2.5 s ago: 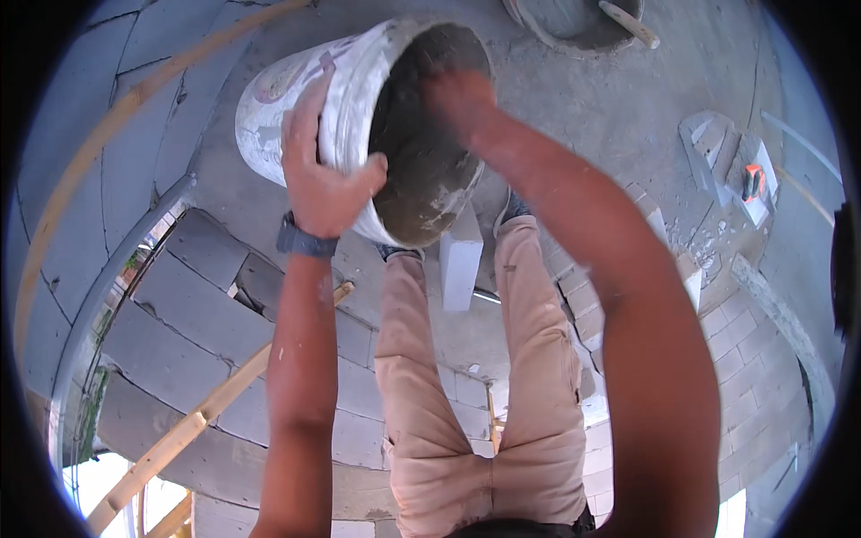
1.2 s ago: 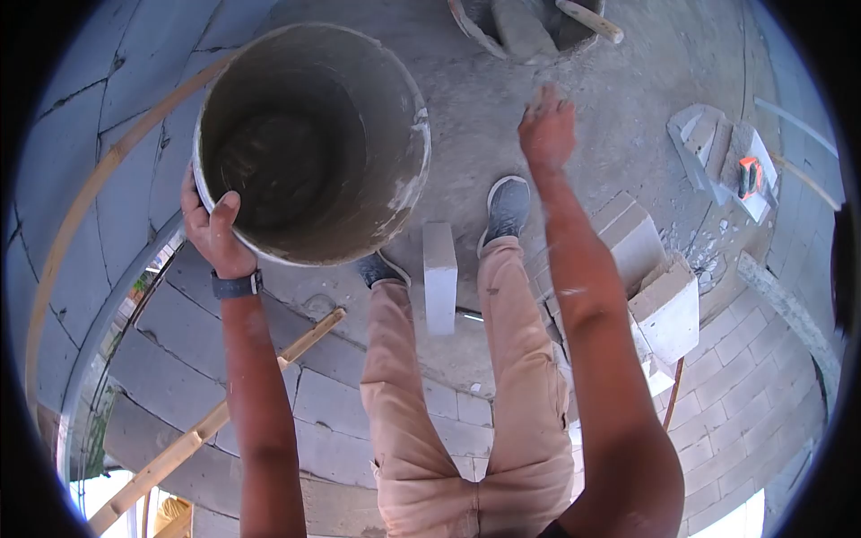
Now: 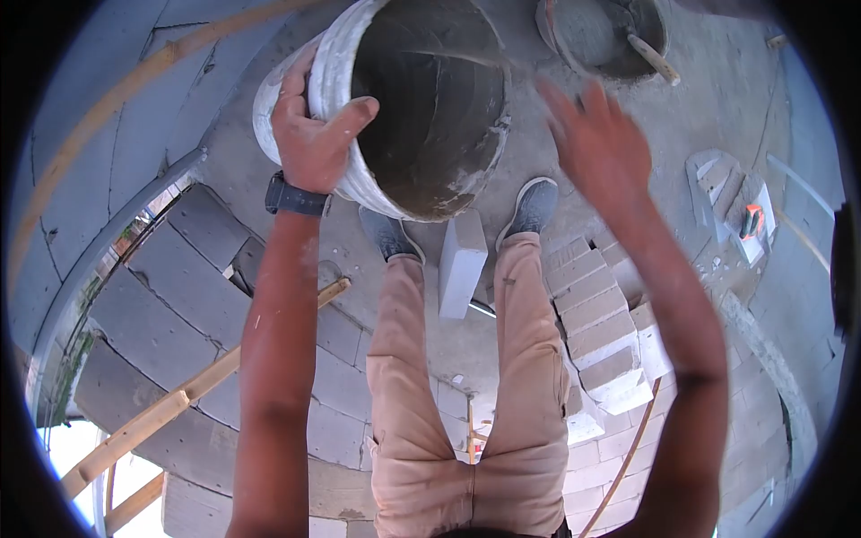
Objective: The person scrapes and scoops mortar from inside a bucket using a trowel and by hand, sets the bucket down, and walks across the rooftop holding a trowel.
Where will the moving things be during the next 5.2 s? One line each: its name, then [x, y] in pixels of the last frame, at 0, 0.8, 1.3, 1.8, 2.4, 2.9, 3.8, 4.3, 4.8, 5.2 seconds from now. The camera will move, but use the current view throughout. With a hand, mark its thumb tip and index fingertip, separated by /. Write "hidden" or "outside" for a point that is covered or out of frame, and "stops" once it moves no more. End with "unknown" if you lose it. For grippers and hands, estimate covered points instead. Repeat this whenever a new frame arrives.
large white plastic bucket: [390, 105] [394, 147] [377, 106] [351, 81] [363, 93] [375, 91] [382, 108] [387, 126] [383, 128] [376, 126]
wooden-handled mortar trowel: [482, 59] [409, 229] [640, 85] [582, 187] [313, 34] [329, 22] hidden hidden hidden [337, 180]
left hand: [369, 103]/[326, 49] [385, 206]/[360, 120] [291, 116]/[268, 74] [231, 85]/[240, 60] [267, 69]/[268, 39] [311, 43]/[303, 13] [386, 114]/[353, 46] [389, 146]/[359, 67] [361, 163]/[327, 75] [338, 171]/[298, 90]
right hand: [560, 121]/[551, 77] [435, 257]/[432, 278] [623, 148]/[631, 126] [570, 223]/[588, 193] [390, 24]/[387, 17] [417, 25]/outside [420, 144]/[418, 146] [385, 126]/[388, 124] [393, 136]/[399, 131] [343, 178]/[345, 194]

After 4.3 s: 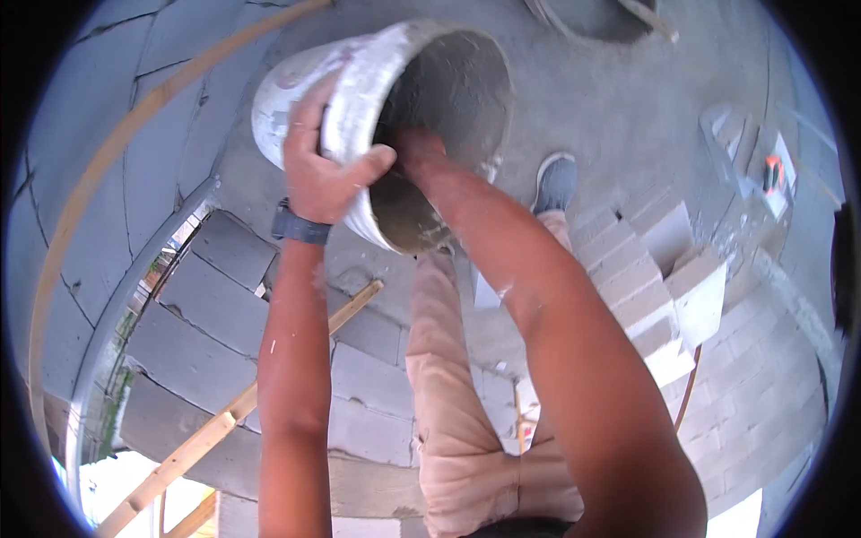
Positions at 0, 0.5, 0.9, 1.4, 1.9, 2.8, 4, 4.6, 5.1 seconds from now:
large white plastic bucket: [385, 130] [380, 135] [375, 133] [371, 106] [383, 87] [343, 139] [370, 119] [365, 126] [365, 129]
wooden-handled mortar trowel: hidden hidden [350, 189] [471, 117] [585, 48] hidden [383, 109] [378, 124] [349, 130]
left hand: [391, 151]/[345, 77] [364, 174]/[314, 91] [343, 185]/[289, 111] [285, 145]/[254, 106] [280, 110]/[258, 80] [278, 179]/[248, 119] [288, 145]/[272, 85] [280, 149]/[259, 90] [287, 152]/[267, 92]
right hand: [389, 127]/[392, 124] [400, 135]/[405, 129] [356, 185]/[361, 200] [551, 142]/[502, 170] [581, 99]/[602, 82] [318, 170]/[319, 163] [390, 130]/[384, 120] [406, 140]/[389, 130] [370, 150]/[356, 142]

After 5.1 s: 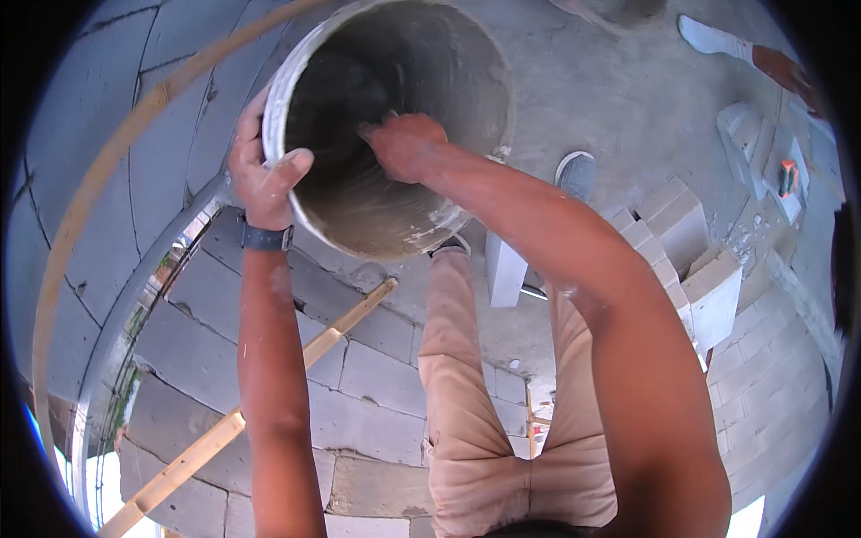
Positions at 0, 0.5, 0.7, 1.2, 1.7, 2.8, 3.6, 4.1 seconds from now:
large white plastic bucket: [386, 124] [390, 125] [405, 121] [410, 120] [386, 121] [408, 105] [374, 74] [350, 101]
wooden-handled mortar trowel: [366, 125] [372, 114] [376, 109] [386, 98] [397, 87] [416, 145] [613, 30] [504, 101]
left hand: [302, 148]/[279, 85] [304, 144]/[279, 81] [335, 140]/[312, 67] [357, 128]/[330, 51] [306, 125]/[291, 58] [404, 141]/[332, 82] [247, 100]/[248, 68] [248, 124]/[240, 86]
right hand: [388, 146]/[373, 138] [389, 128]/[383, 124] [356, 139]/[355, 138] [385, 120]/[383, 115] [411, 113]/[408, 102] [461, 155]/[441, 155] [603, 93]/[619, 67] [552, 192]/[546, 142]

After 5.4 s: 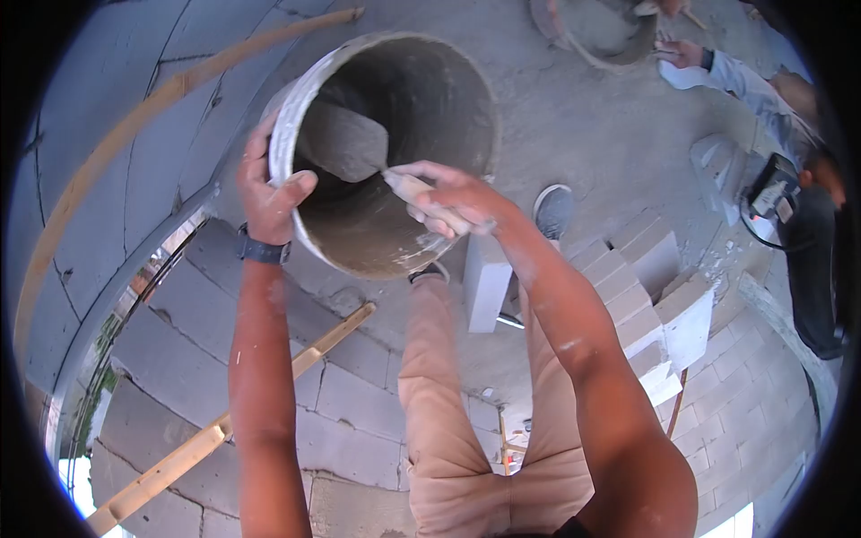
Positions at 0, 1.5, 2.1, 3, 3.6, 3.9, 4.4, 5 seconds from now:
large white plastic bucket: [379, 152] [345, 154] [372, 159] [392, 158] [401, 156] [386, 162] [393, 152] [393, 146]
wooden-handled mortar trowel: [367, 159] [286, 165] [310, 169] hidden hidden hidden hidden [364, 150]
left hand: [312, 175]/[283, 110] [240, 189]/[238, 135] [283, 197]/[265, 128] [327, 183]/[302, 111] [340, 169]/[318, 95] [305, 167]/[294, 101] [321, 157]/[305, 91] [319, 155]/[301, 89]
right hand: [421, 199]/[393, 176] [302, 226]/[305, 213] [324, 186]/[319, 184] [348, 155]/[340, 149] [368, 162]/[354, 150] [359, 139]/[349, 126] [345, 151]/[333, 140] [377, 172]/[368, 162]

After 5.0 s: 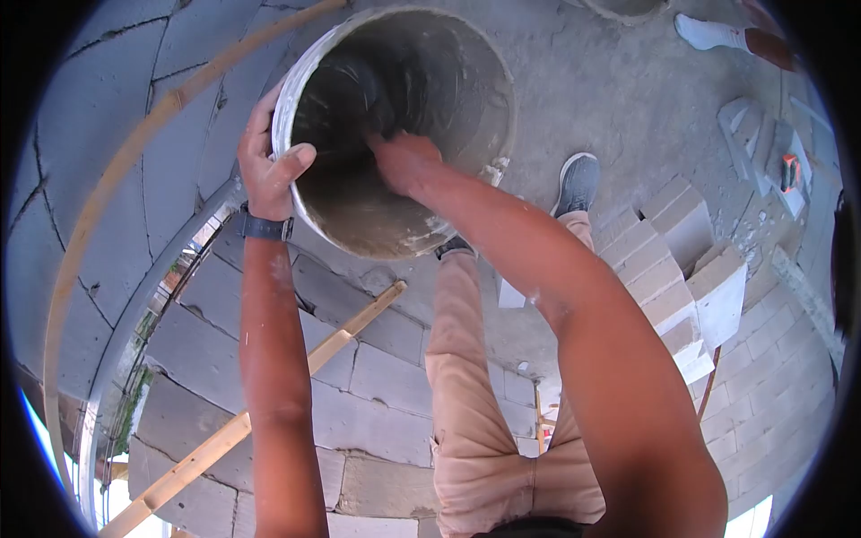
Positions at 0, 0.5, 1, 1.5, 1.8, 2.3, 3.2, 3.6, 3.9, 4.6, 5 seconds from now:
large white plastic bucket: [390, 129] [395, 134] [394, 124] [395, 128] [398, 125] [405, 135] [452, 69] [438, 60] [422, 74] [402, 139] [418, 129]
wooden-handled mortar trowel: [373, 132] [397, 141] [402, 113] [413, 89] [411, 109] [443, 94] [528, 65] [618, 21] [615, 92] [511, 133] [432, 173]
left hand: [311, 149]/[291, 84] [328, 153]/[305, 82] [312, 144]/[292, 78] [339, 148]/[310, 80] [349, 145]/[317, 76] [484, 182]/[449, 102] [411, 85]/[351, 53] [351, 60]/[316, 37] [329, 85]/[300, 49] [455, 176]/[406, 96] [405, 175]/[349, 98]
right hand: [388, 154]/[378, 144] [409, 154]/[405, 147] [415, 131]/[411, 121] [407, 125]/[400, 110] [425, 136]/[417, 118] [437, 146]/[431, 127] [585, 135]/[563, 103] [617, 84]/[627, 51] [616, 163]/[630, 130] [473, 149]/[468, 144] [480, 183]/[459, 185]

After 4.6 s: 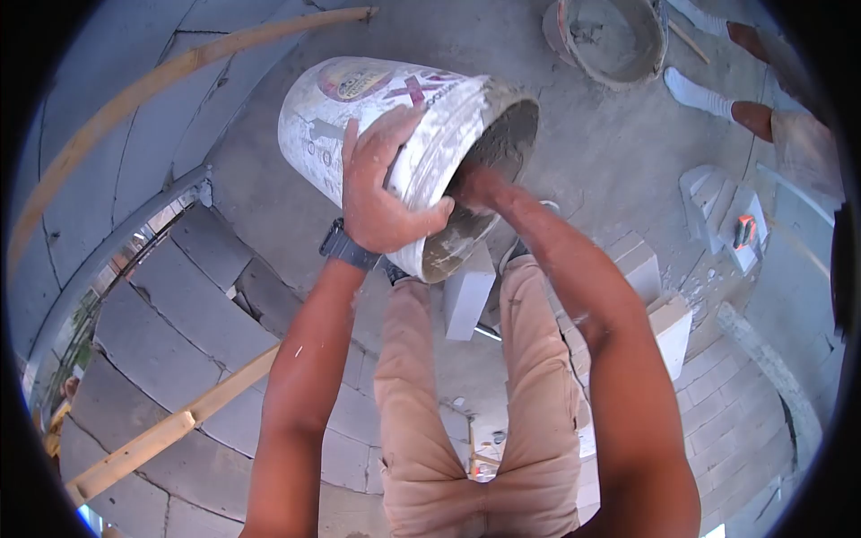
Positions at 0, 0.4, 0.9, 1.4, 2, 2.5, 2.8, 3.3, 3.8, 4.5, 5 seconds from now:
large white plastic bucket: [408, 155] [425, 149] [415, 101] [413, 112] [345, 149] [380, 145] [426, 105] [402, 96] [393, 132] [392, 155] [405, 117]
wooden-handled mortar trowel: [494, 171] [416, 195] [626, 80] [481, 134] [471, 182] [463, 222] [567, 120] [598, 125] [404, 100] [400, 210] [513, 126]
left hand: [447, 198]/[421, 117] [408, 187]/[368, 105] [320, 102]/[301, 66] [377, 119]/[339, 63] [417, 213]/[382, 121] [423, 187]/[369, 101] [357, 114]/[319, 74] [308, 108]/[288, 78] [386, 163]/[339, 93] [391, 210]/[363, 122] [319, 130]/[293, 80]
right hand: [449, 182]/[445, 176] [460, 212]/[437, 211] [617, 133]/[629, 117] [528, 212]/[528, 167] [419, 196]/[414, 184] [438, 205]/[425, 195] [595, 194]/[578, 171] [586, 188]/[605, 161] [411, 128]/[413, 116] [378, 208]/[374, 204] [604, 191]/[559, 166]

